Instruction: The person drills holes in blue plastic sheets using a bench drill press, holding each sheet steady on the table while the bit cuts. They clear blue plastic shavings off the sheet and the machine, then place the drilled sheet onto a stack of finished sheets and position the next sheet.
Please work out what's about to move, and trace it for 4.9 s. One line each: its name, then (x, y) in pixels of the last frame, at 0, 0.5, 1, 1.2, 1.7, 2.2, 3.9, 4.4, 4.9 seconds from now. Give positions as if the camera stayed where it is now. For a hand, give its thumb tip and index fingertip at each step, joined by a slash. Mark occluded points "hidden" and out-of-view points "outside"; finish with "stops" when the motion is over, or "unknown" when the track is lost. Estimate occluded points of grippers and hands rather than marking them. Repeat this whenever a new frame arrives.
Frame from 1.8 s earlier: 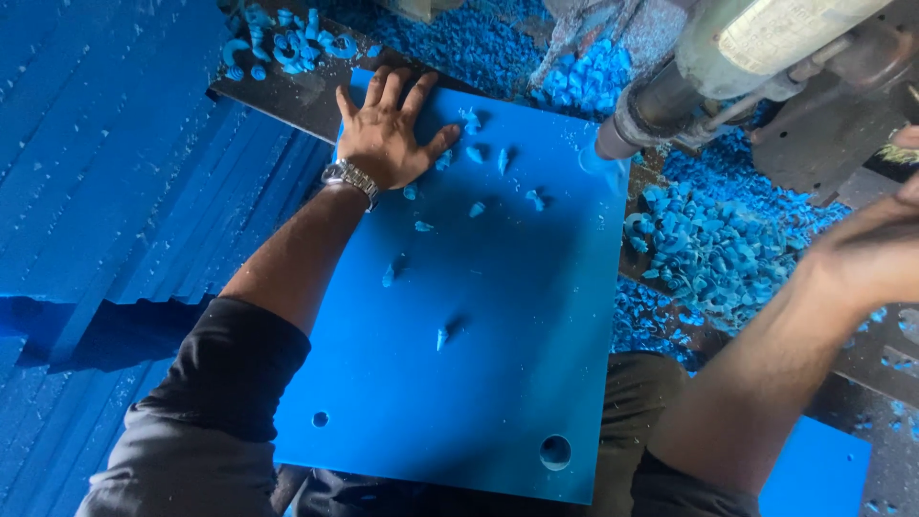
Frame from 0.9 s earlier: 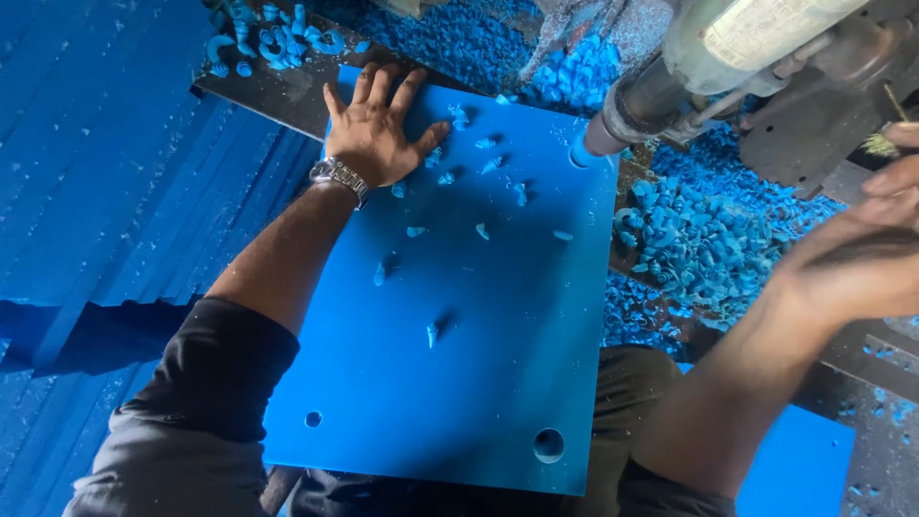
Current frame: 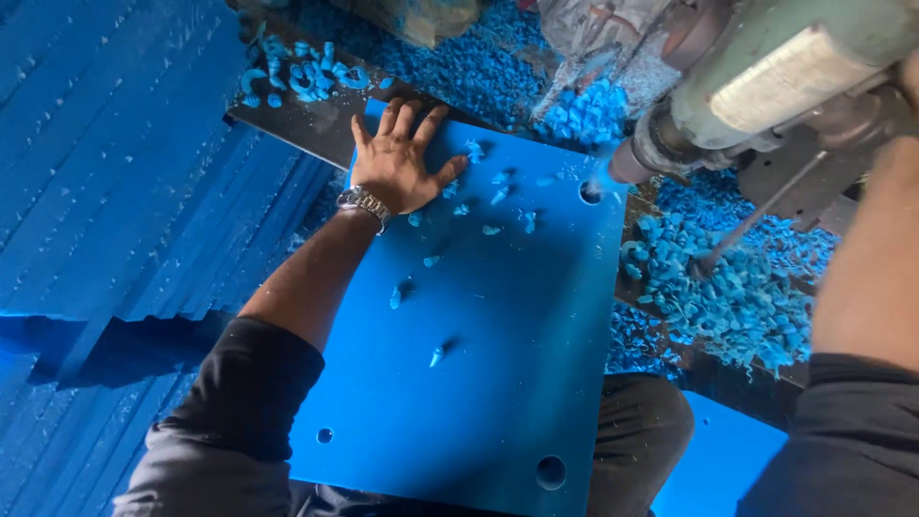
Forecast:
blue plastic sheet with corner holes: (462, 309) (461, 325) (468, 340) (467, 340) (469, 339) (467, 341) hidden hidden (437, 259)
drill press feed handle: (812, 173) (773, 186) (785, 148) (785, 148) (785, 148) (785, 148) hidden hidden hidden
left hand: (465, 163)/(441, 104) (463, 177)/(435, 118) (467, 192)/(440, 138) stops

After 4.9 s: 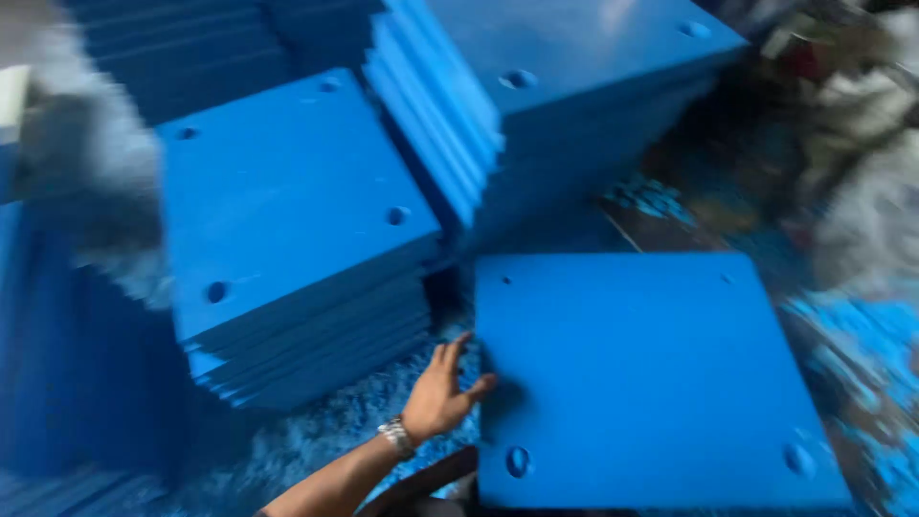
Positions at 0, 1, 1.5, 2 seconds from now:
blue plastic sheet with corner holes: (646, 373) (558, 359) (562, 357) (640, 364)
left hand: (491, 382)/(461, 331) (452, 330)/(433, 290) (460, 317)/(442, 275) (535, 308)/(516, 263)

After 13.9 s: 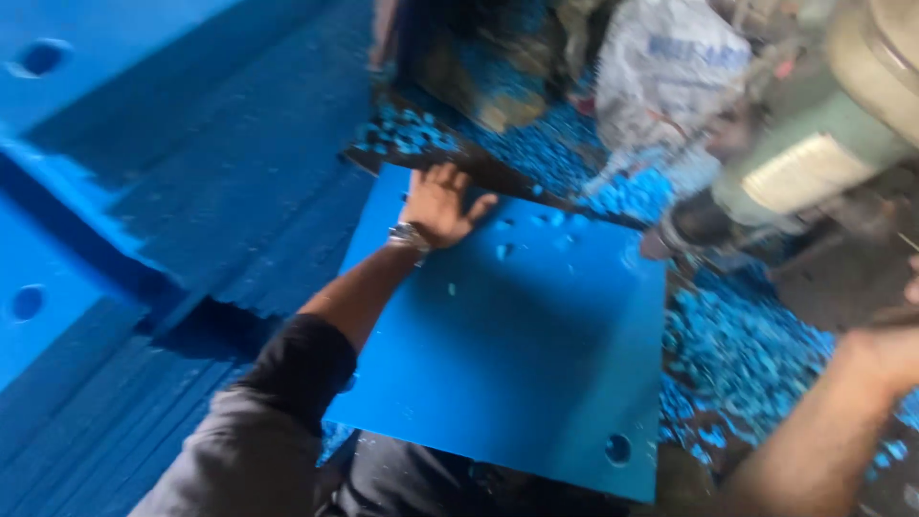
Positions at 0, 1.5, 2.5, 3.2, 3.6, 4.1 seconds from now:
blue plastic sheet with corner holes: (510, 323) (481, 327) (498, 334) (500, 342) (499, 368) (500, 362)
drill press feed handle: hidden (878, 247) hidden (817, 270) (821, 228) (821, 228)
left hand: (490, 199)/(464, 177) (475, 205)/(451, 181) (499, 215)/(474, 182) (498, 239)/(503, 204) (511, 267)/(519, 231) (514, 271)/(521, 229)
right hand: (914, 304)/(906, 293) outside/(889, 345) unknown

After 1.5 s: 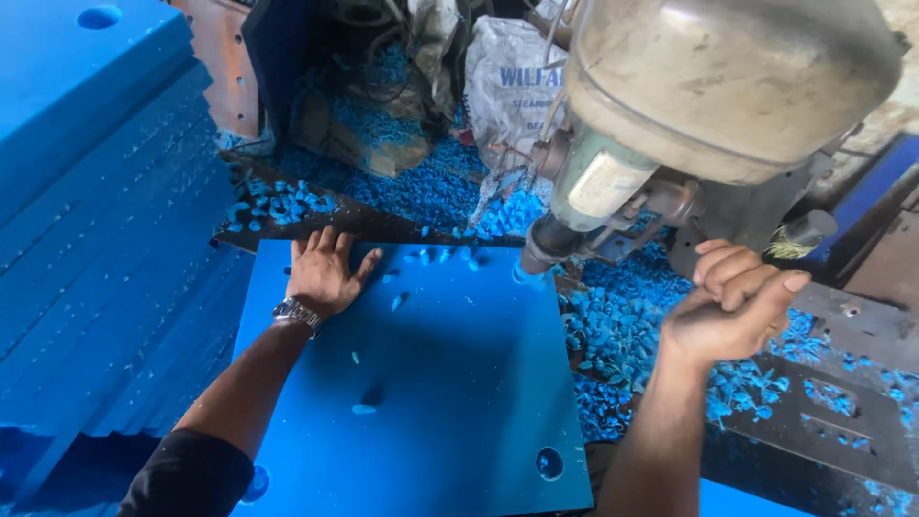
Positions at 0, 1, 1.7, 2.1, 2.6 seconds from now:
blue plastic sheet with corner holes: (409, 373) (426, 376) (430, 383) (431, 411) (432, 405)
drill press feed handle: (692, 233) hidden (677, 252) (670, 216) (670, 216)
left hand: (376, 256)/(350, 236) (402, 260)/(371, 233) (406, 283)/(404, 248) (422, 308)/(422, 272) (427, 311)/(425, 269)

